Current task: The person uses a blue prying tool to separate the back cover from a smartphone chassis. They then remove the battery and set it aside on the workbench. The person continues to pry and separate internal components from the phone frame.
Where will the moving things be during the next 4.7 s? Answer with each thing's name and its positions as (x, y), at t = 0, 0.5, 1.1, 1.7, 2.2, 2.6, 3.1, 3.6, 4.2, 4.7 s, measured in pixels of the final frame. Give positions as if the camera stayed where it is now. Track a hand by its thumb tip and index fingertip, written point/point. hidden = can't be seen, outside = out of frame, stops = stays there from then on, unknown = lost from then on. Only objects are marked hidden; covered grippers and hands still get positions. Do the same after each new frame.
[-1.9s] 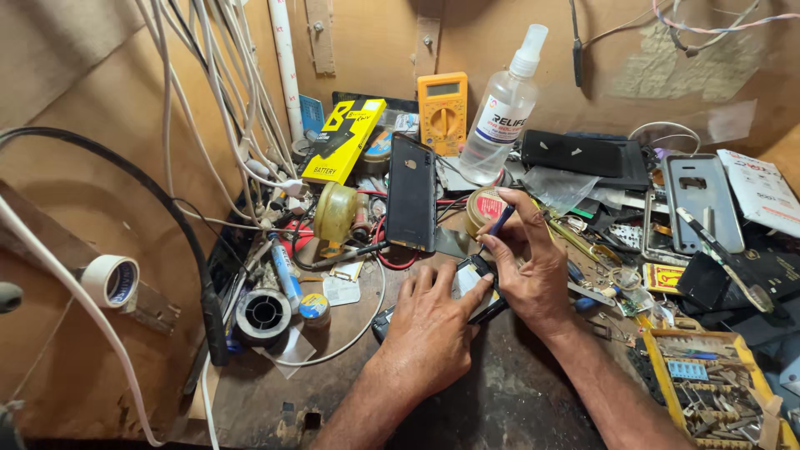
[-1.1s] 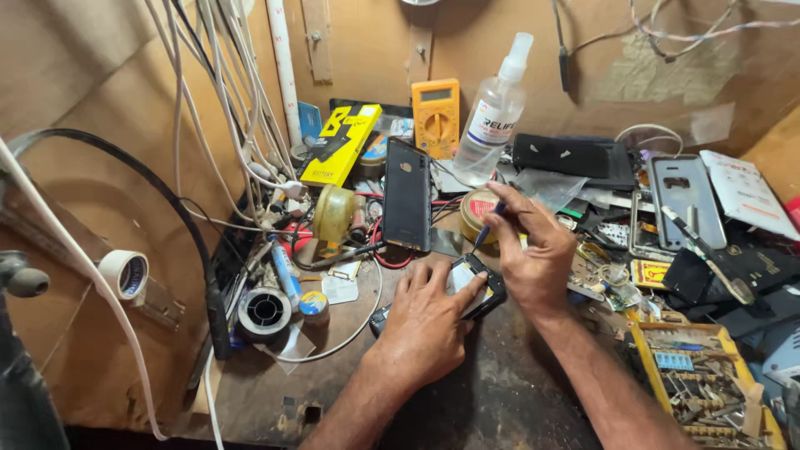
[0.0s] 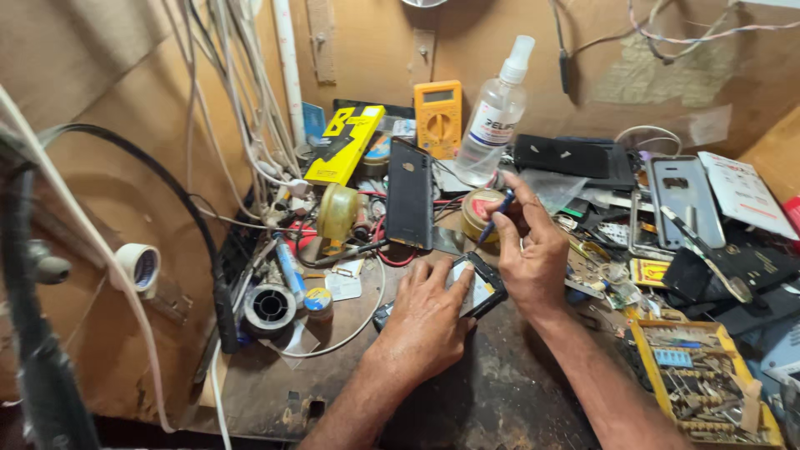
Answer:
blue screwdriver: (498, 216) (493, 217) (533, 202) (530, 276) (532, 276) (532, 276) (527, 275) (528, 274) (524, 276) (527, 269)
right hand: (491, 215)/(503, 175) (490, 215)/(501, 179) (526, 215)/(536, 189) (497, 291)/(519, 288) (497, 289)/(519, 286) (497, 290)/(519, 290) (496, 286)/(513, 282) (500, 286)/(514, 284) (492, 288)/(504, 291) (497, 283)/(508, 273)

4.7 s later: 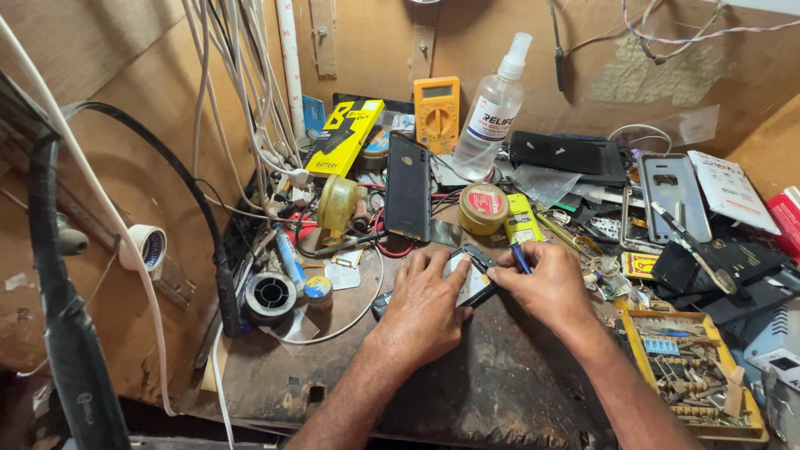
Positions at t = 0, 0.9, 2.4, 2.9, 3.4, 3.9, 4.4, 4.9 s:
blue screwdriver: (521, 259) (518, 271) (549, 296) (555, 215) (516, 229) (513, 230) (504, 231) (495, 221)
black plastic cover strip: (482, 260) (482, 261) (514, 279) stops
left hand: (465, 316)/(463, 259) (465, 316)/(464, 260) (460, 335)/(467, 273) stops
right hand: (493, 272)/(504, 262) (493, 273)/(502, 263) (523, 296)/(540, 289) (544, 220)/(540, 210) (514, 224)/(538, 198) (512, 225)/(534, 202) (501, 226)/(523, 199) (492, 222)/(506, 185)

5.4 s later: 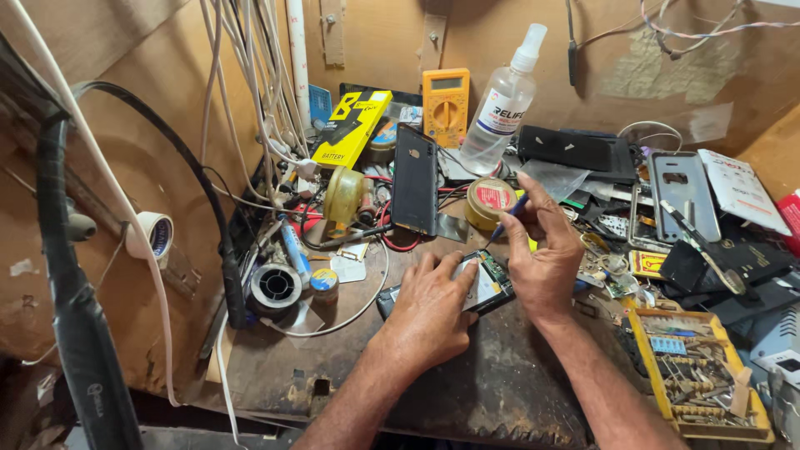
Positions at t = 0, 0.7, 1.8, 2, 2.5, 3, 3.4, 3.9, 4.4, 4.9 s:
blue screwdriver: (509, 217) (513, 240) (558, 270) (560, 284) (536, 252) (499, 235) (487, 231) (514, 241) (560, 279) (538, 271)
right hand: (503, 216)/(524, 175) (488, 247)/(496, 244) (537, 272)/(555, 271) (540, 289)/(555, 278) (516, 251)/(518, 243) (479, 237)/(482, 229) (472, 236)/(480, 230) (507, 244)/(510, 235) (545, 280)/(552, 273) (513, 273)/(512, 272)

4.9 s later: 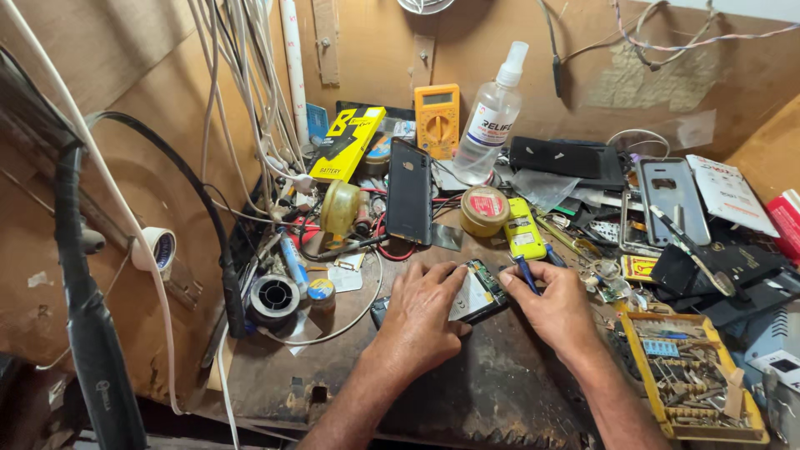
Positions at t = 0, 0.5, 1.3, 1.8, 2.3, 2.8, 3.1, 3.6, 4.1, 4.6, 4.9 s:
blue screwdriver: (528, 275) (517, 273) (531, 256) (522, 267) (506, 253) (502, 250) (499, 249) (496, 245) (515, 240) (521, 269) (519, 270)
small green circuit board: (486, 278) (486, 278) (486, 278) (486, 278) (486, 276) (484, 274) (483, 274) (483, 274) (498, 258) hidden hidden
right hand: (504, 278)/(503, 277) (496, 278)/(498, 277) (505, 260)/(507, 269) (502, 270)/(505, 285) (489, 257)/(491, 262) (484, 254)/(490, 262) (483, 252)/(488, 259) (480, 250)/(486, 262) (494, 248)/(499, 262) (504, 275)/(506, 289) (502, 276)/(506, 292)

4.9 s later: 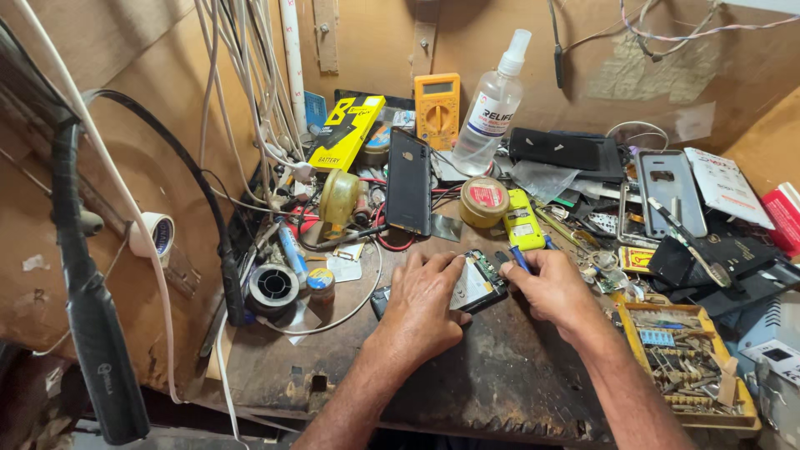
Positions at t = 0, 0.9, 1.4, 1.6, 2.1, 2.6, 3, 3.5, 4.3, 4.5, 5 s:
blue screwdriver: (520, 260) (556, 261) (549, 262) stops
opened black smartphone: (441, 289) (442, 287) (444, 284) (440, 280) (434, 229) (413, 154) (404, 149) (410, 146) (411, 162) (412, 168) (413, 175)
left hand: (462, 324)/(460, 260) (469, 320)/(448, 233) (469, 316)/(434, 212) (466, 304)/(426, 205) (460, 252)/(399, 165) (437, 180)/(400, 94) (422, 172)/(395, 91) (423, 172)/(407, 93) (437, 188)/(408, 112) (440, 189)/(410, 117) (444, 196)/(411, 130)
right hand: (503, 267)/(506, 282) (523, 260)/(535, 252) stops

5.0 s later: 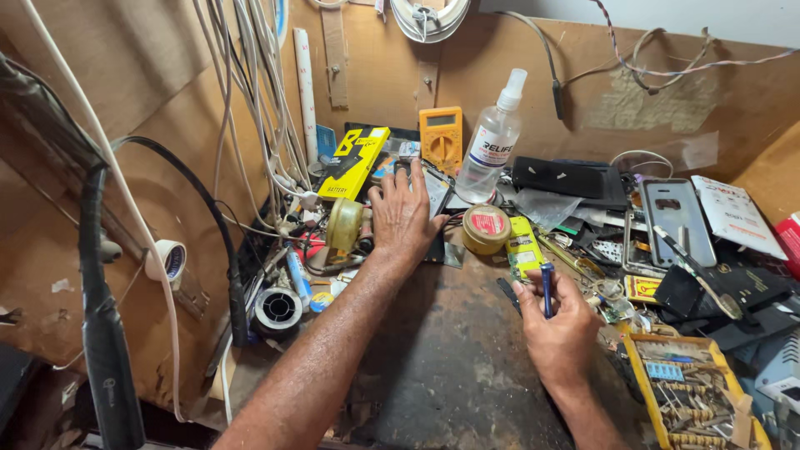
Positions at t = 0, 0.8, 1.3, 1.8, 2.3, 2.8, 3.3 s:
blue screwdriver: (548, 291) (533, 294) (524, 294) stops
small green circuit board: (520, 278) (493, 286) (486, 295) stops
left hand: (446, 223)/(412, 159) (476, 262)/(474, 282) (472, 271)/(471, 288) (470, 272)/(471, 286) (470, 276)/(471, 286) (483, 289)/(473, 298) (473, 278)/(473, 292)
right hand: (521, 285)/(532, 275) (510, 296)/(507, 285) (505, 299)/(502, 289) (499, 303)/(502, 284) (505, 298)/(502, 286) stops

